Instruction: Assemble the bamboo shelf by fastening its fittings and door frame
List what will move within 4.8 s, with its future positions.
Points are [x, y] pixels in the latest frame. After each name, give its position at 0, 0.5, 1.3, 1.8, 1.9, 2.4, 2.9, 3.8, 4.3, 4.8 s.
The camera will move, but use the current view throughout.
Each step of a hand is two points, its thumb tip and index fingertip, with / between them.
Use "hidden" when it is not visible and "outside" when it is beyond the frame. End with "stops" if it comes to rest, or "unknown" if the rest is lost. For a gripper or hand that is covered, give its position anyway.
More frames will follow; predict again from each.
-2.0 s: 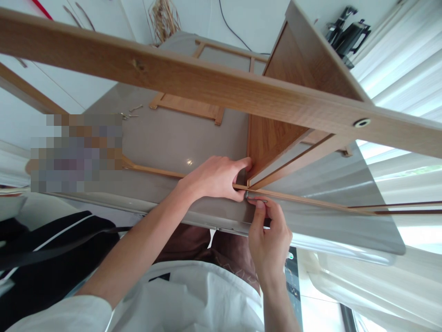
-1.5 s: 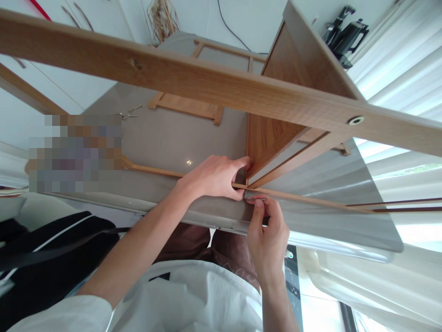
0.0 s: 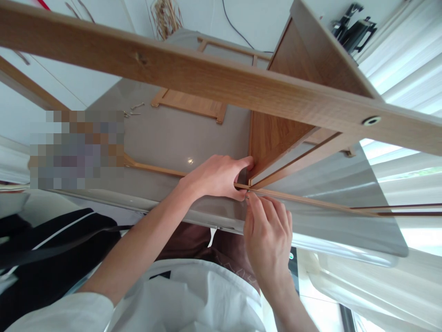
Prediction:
small metal hex key: [248, 195] [252, 197] [252, 198] [250, 198] [249, 198] [251, 197] [251, 197] [254, 198] stops
right hand: [254, 207]/[248, 194] [261, 203]/[255, 199] [258, 207]/[253, 199] [254, 206]/[248, 197] [253, 205]/[248, 197] [257, 205]/[250, 198] [260, 201]/[253, 197] [263, 201]/[261, 196] [265, 202]/[261, 200] [265, 203]/[262, 202]

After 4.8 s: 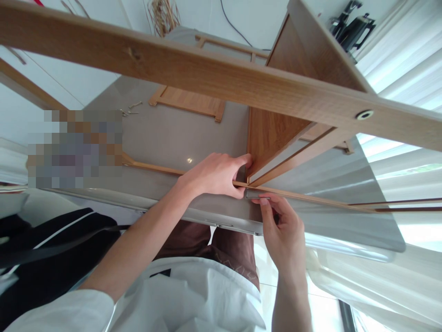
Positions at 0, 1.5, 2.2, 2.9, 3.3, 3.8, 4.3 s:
right hand: [263, 200]/[260, 199] [264, 199]/[260, 197] [264, 201]/[260, 200] [260, 202]/[255, 197] [254, 204]/[248, 194] [262, 200]/[261, 198] [262, 204]/[258, 196]

